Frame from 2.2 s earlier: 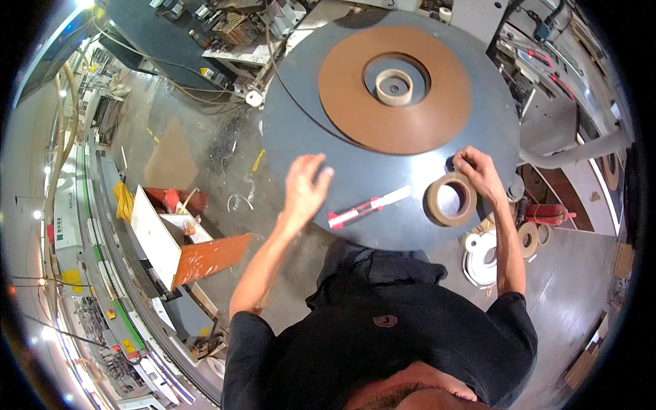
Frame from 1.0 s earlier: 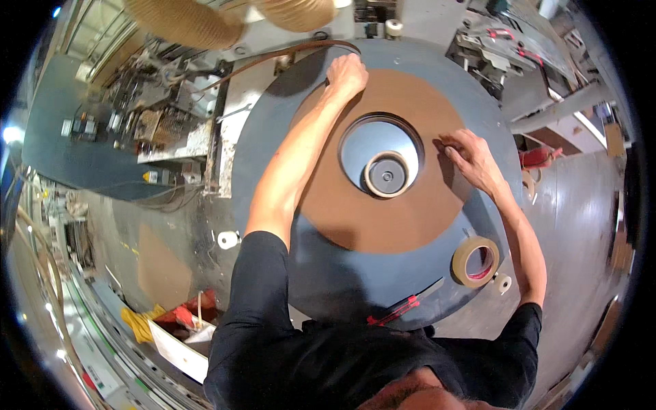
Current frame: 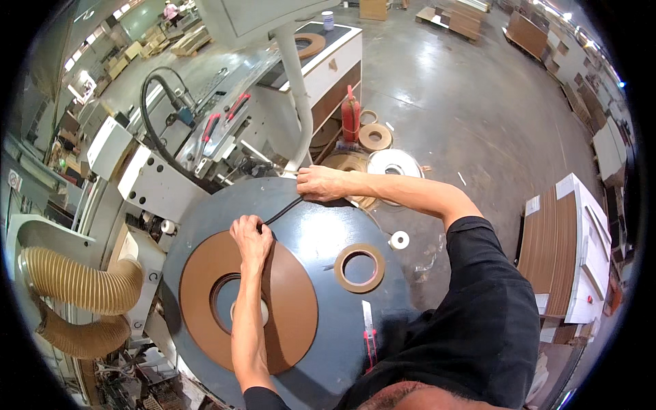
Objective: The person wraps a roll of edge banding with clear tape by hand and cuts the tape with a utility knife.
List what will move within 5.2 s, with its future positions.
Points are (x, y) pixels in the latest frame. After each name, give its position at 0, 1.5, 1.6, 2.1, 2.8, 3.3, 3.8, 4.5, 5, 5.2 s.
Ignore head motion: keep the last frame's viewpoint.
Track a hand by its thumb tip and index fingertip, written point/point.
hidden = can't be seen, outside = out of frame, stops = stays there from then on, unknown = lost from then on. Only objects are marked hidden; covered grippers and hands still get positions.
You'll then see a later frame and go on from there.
brown edge banding roll: (248, 301) (246, 310) (248, 307) (246, 312) (249, 325) (247, 324) (266, 331) stops
left hand: (263, 227)/(259, 224) (328, 347)/(318, 340) (332, 355)/(325, 351) (321, 356)/(321, 357) (309, 379)/(305, 384) (288, 376)/(278, 380) (322, 375)/(279, 347) (334, 372)/(284, 352) stops
right hand: (306, 206)/(302, 195) (330, 315)/(330, 321) (327, 313)/(329, 318) (327, 312)/(327, 317) (328, 355)/(277, 348) (302, 354)/(253, 342) (336, 355)/(287, 356) (313, 355)/(286, 335) (304, 357)/(283, 335) (320, 365)/(295, 343)

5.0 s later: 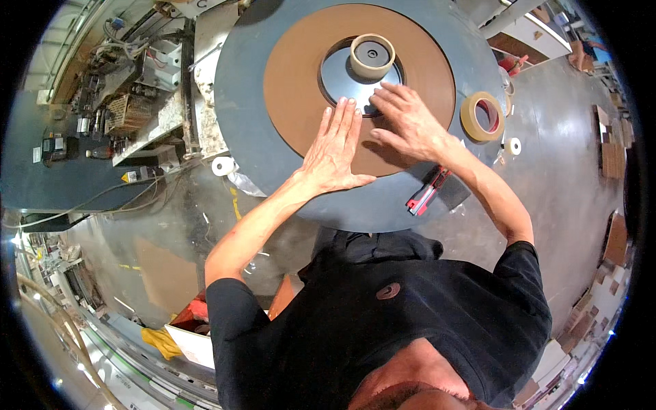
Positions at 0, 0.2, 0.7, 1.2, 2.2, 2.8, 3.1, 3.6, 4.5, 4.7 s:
brown edge banding roll: (359, 86) (359, 85) (356, 85) (355, 85) (357, 84) (358, 88) (352, 83) (355, 74) (366, 78) (374, 75)
left hand: (370, 178)/(358, 110) (370, 178)/(359, 110) (371, 176)/(361, 113) (371, 178)/(359, 116) (369, 177)/(359, 117) (369, 176)/(360, 116) (371, 171)/(360, 110) (376, 155)/(360, 98) (368, 153)/(362, 97) (374, 150)/(370, 94)
right hand: (375, 133)/(378, 98) (376, 155)/(375, 116) (382, 144)/(376, 116) (333, 53)/(312, 43) (391, 107)/(388, 93) (400, 63)/(392, 49) (398, 107)/(398, 83) (339, 67)/(333, 58) (399, 154)/(396, 118) (496, 106)/(503, 94)

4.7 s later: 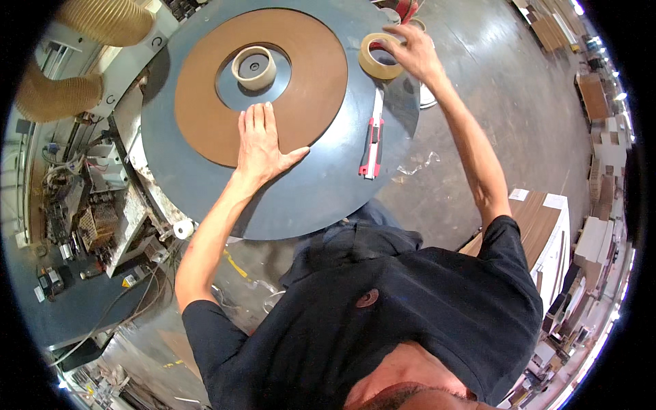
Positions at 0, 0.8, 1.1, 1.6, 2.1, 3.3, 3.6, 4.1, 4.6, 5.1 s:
clear packing tape roll: (381, 56) (359, 61) (384, 140) (353, 175) (343, 181) (341, 220) (330, 214) (358, 215) (371, 195) (367, 203)
left hand: (302, 148)/(268, 103) (280, 164)/(252, 122) (306, 142)/(276, 97) (313, 163)/(283, 113) (345, 180)/(339, 134) (324, 203)/(331, 169) (313, 200)/(325, 176) (333, 161)/(323, 144) (325, 163)/(312, 152) (313, 151)/(313, 143)
right hand: (384, 41)/(385, 27) (353, 39)/(353, 40) (402, 96)/(395, 101) (371, 137)/(368, 137) (371, 128)/(363, 132) (359, 185)/(335, 178) (361, 175)/(358, 176) (396, 176)/(387, 181) (391, 162)/(384, 166) (390, 165)/(380, 170)

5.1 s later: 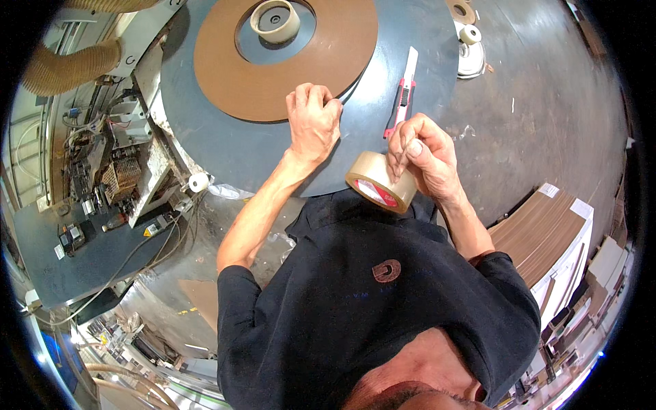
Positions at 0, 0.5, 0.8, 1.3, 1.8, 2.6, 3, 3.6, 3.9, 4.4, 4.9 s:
clear packing tape roll: (380, 182) (370, 153) (356, 127) (358, 90) (360, 87) (362, 84) (353, 84) (352, 79) (354, 88) (351, 88) (341, 77)
left hand: (338, 113)/(338, 105) (323, 107)/(310, 76) (333, 111)/(294, 57) (336, 96)/(289, 47) (337, 99)/(305, 55) (335, 104)/(310, 65) (332, 105)/(308, 61) (332, 106)/(307, 61) (331, 104)/(304, 57) (336, 107)/(305, 64) (328, 106)/(305, 58)
right hand: (413, 142)/(403, 145) (375, 102)/(372, 108) (328, 67)/(331, 76) (310, 40)/(317, 46) (315, 45)/(323, 48) (321, 49)/(317, 40) (325, 74)/(318, 51) (313, 68)/(319, 50) (318, 77)/(323, 57) (325, 80)/(318, 58) (331, 72)/(339, 44)

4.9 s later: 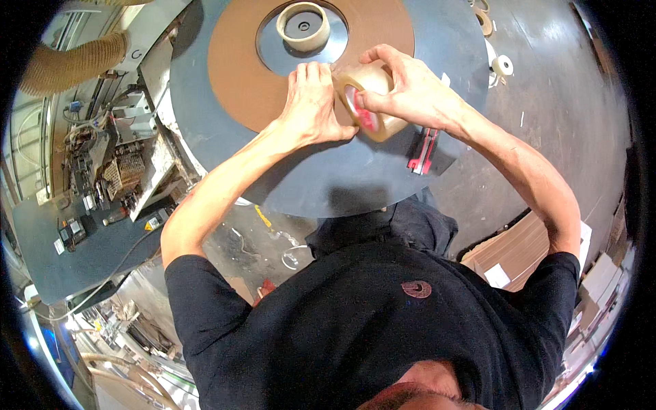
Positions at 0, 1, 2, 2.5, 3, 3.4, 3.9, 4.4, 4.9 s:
brown edge banding roll: (310, 53) (309, 58) (318, 35) (334, 56) outside (155, 16) (163, 156) (153, 141) (139, 140)
clear packing tape roll: (371, 100) (397, 135) (383, 115) (351, 51) outside outside (161, 304) (207, 126) hidden
left hand: (349, 123)/(329, 69) (345, 128)/(329, 70) (344, 110)/(324, 51) (349, 158)/(301, 53) outside unknown
right hand: (363, 97)/(370, 62) (390, 141)/(405, 131) (350, 116)/(367, 79) (332, 123)/(337, 85) outside outside (227, 90)/(222, 60) (249, 93)/(242, 67) (191, 57)/(184, 65)

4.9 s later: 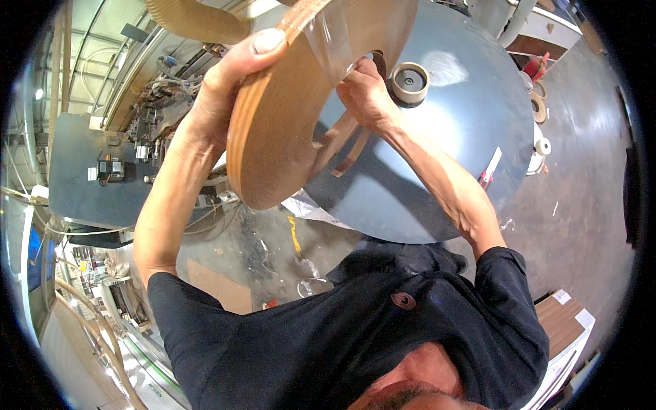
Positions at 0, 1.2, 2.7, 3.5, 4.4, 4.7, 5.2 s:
brown edge banding roll: (320, 94) (306, 95) (279, 100) (272, 104) (295, 89) (301, 89) (297, 84)
clear packing tape roll: hidden hidden (288, 113) (263, 119) (192, 20) (162, 2) outside
left hand: (270, 39)/(302, 45) (240, 49)/(276, 44) (223, 50)/(271, 47) (241, 56)/(327, 72) (274, 64)/(310, 79) (287, 49)/(320, 71) (267, 7)/(311, 35)
right hand: (331, 67)/(320, 70) (312, 87)/(310, 80) outside (266, 71)/(272, 75) outside outside outside

